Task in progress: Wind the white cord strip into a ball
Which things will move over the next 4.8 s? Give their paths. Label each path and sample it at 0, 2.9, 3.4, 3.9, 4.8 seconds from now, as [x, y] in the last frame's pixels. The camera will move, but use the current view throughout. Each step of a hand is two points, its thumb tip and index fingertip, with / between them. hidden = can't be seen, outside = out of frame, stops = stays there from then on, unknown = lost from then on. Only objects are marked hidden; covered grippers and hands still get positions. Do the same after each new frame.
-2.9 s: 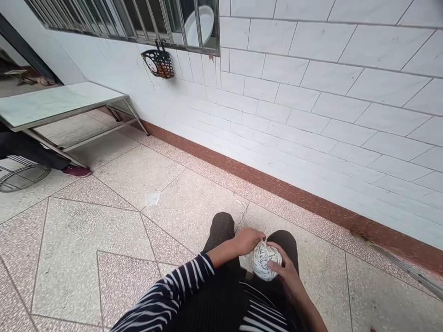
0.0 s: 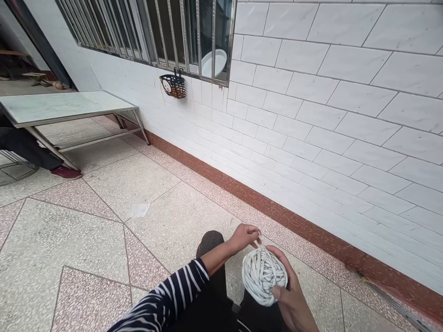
ball of white cord strip: [264, 275] [399, 316] [387, 312] [379, 304] [369, 298]
left hand: [260, 238]/[261, 243] [239, 156]/[242, 157] [244, 157]/[248, 159] [247, 163]/[250, 165] [248, 162]/[252, 165]

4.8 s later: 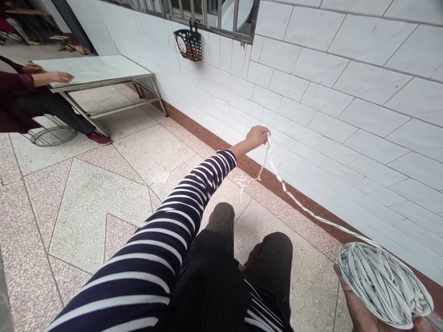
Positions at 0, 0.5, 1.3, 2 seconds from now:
ball of white cord strip: [384, 284] [376, 278] [288, 235] [287, 248]
left hand: [265, 137]/[269, 141] [261, 166]/[260, 167] [275, 221]/[283, 223] [264, 198]/[269, 201]
right hand: [412, 299]/[396, 260] [409, 292]/[375, 248] [296, 237]/[298, 223] [304, 264]/[295, 220]

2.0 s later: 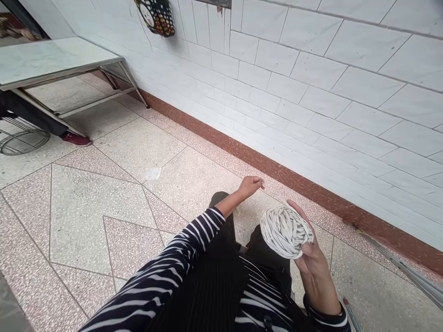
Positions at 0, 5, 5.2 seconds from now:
ball of white cord strip: [285, 231] [331, 225] [305, 202]
left hand: [260, 184]/[265, 186] [282, 149]/[287, 151] [303, 167]/[308, 168]
right hand: [302, 245]/[291, 203] [350, 228]/[334, 203] [312, 208]/[309, 187]

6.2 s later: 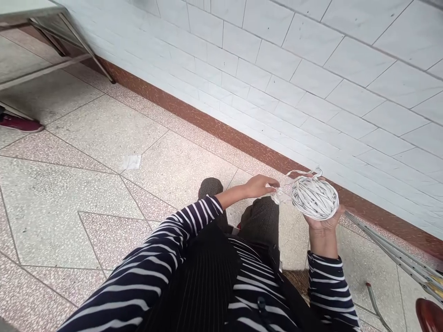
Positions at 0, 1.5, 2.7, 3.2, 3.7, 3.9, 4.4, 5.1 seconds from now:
ball of white cord strip: [315, 196] [325, 187] [297, 173] [288, 184] [323, 179] [328, 174] [358, 206] [286, 186]
left hand: [276, 190]/[280, 188] [220, 142]/[220, 144] [268, 169]/[274, 156] [269, 165]/[273, 166] [258, 147]/[263, 151] [257, 155]/[259, 159] [257, 147]/[259, 151] [274, 183]/[280, 178]
right hand: [337, 203]/[321, 179] [336, 190]/[332, 182] [313, 170]/[303, 160] [304, 188]/[296, 163] [349, 189]/[340, 156] [352, 185]/[349, 152] unknown

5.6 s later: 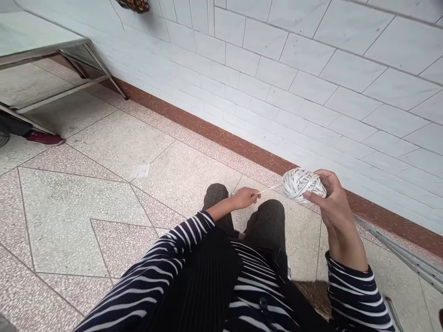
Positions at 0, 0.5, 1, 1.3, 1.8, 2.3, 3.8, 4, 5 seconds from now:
ball of white cord strip: [303, 185] [263, 198] [296, 191] [326, 187] [350, 145] [297, 147] [275, 202] [275, 203] [365, 232]
left hand: [257, 198]/[260, 201] [258, 184]/[259, 189] [263, 197]/[264, 205] [268, 165]/[268, 173] [254, 193]/[255, 198] unknown
right hand: [301, 193]/[314, 175] [275, 187]/[272, 179] [305, 199]/[306, 181] [349, 198]/[348, 169] [350, 157]/[387, 134] [297, 159]/[320, 133] [284, 202]/[279, 190] [285, 203]/[280, 192] unknown

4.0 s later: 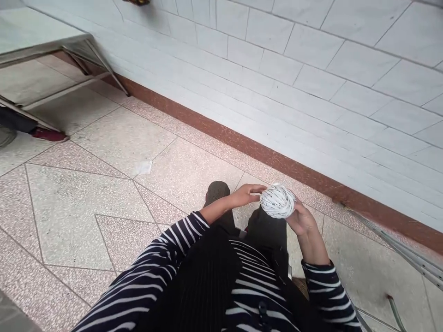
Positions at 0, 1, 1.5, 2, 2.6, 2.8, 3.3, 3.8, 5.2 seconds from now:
ball of white cord strip: [278, 201] [371, 233] [395, 240] [350, 185] [333, 161] [334, 161] [339, 146] [323, 149] [276, 198]
left hand: [264, 197]/[269, 190] [269, 153]/[279, 150] [259, 161]/[272, 159] [260, 179]/[270, 176] [283, 182]/[287, 181] [282, 167]/[282, 167] [288, 179]/[287, 185] [273, 191]/[272, 192] [266, 186]/[274, 180]

